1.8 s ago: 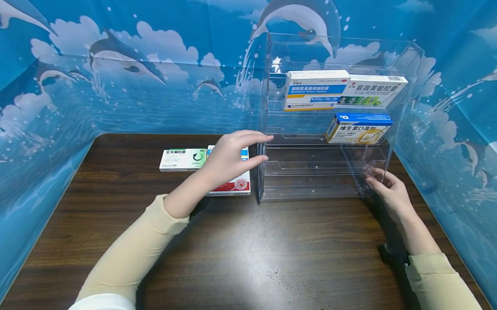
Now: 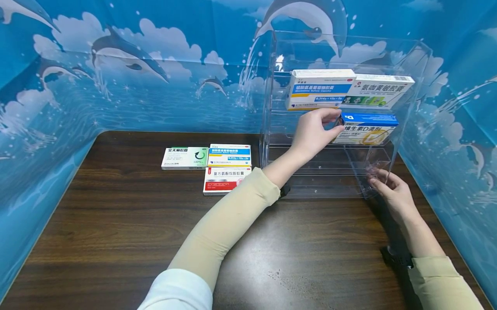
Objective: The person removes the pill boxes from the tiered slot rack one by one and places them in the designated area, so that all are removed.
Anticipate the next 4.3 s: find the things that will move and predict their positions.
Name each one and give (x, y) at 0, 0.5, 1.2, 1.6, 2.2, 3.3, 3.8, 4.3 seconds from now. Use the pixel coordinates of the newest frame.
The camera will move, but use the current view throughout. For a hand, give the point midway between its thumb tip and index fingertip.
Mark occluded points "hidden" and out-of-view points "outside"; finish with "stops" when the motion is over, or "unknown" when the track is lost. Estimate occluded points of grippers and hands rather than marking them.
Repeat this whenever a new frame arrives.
blue, white and yellow vitamin D box: (365, 129) (366, 130) (369, 130) (369, 130) (366, 127) (355, 132) (339, 147) (305, 157)
left hand: (338, 119) (339, 117) (344, 120) (344, 120) (341, 116) (321, 116) (299, 129) (266, 140)

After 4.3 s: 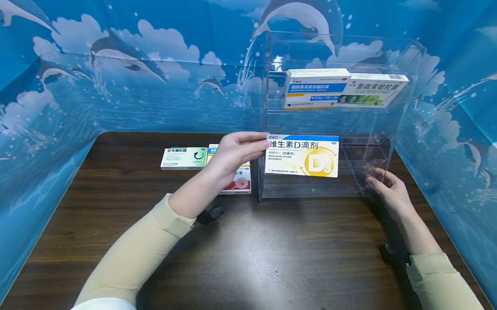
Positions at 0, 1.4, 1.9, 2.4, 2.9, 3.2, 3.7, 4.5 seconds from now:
blue, white and yellow vitamin D box: (302, 156) (183, 178) (173, 180) (173, 183) (177, 181) stops
left hand: (263, 139) (152, 172) (142, 173) (144, 175) (150, 173) stops

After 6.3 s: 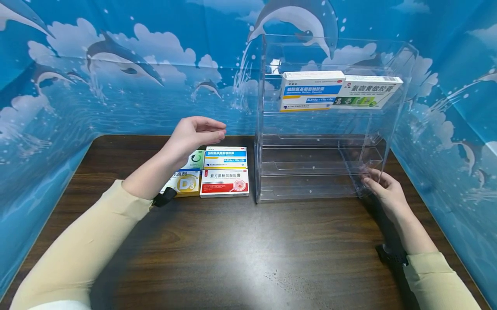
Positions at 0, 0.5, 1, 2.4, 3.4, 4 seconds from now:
left hand: (219, 130) (245, 107) (267, 84) (303, 67) (299, 73) (302, 72)

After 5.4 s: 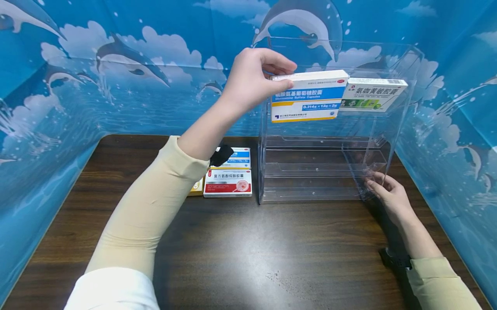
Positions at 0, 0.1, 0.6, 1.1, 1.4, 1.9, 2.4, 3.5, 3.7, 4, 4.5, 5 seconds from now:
white and blue glucosamine capsule box: (308, 97) (304, 103) (281, 133) (255, 167) (242, 184) (234, 201) (232, 216) (231, 218) (231, 219) (230, 219) (231, 218) (230, 213)
left hand: (288, 72) (283, 79) (262, 113) (237, 148) (226, 166) (220, 185) (217, 199) (213, 204) (213, 210) (215, 222) (216, 229) (216, 224)

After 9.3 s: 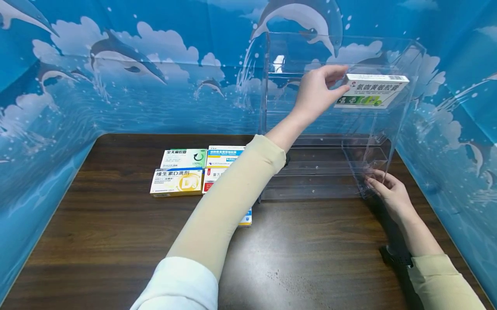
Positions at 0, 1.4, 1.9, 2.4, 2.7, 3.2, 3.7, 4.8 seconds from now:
white cold medicine box with green cartoon strip: (372, 91) (368, 92) (358, 83) (363, 84) (354, 96) (335, 117) (303, 132) (227, 178)
left hand: (344, 77) (341, 81) (330, 69) (325, 69) (316, 80) (296, 101) (263, 116) (193, 164)

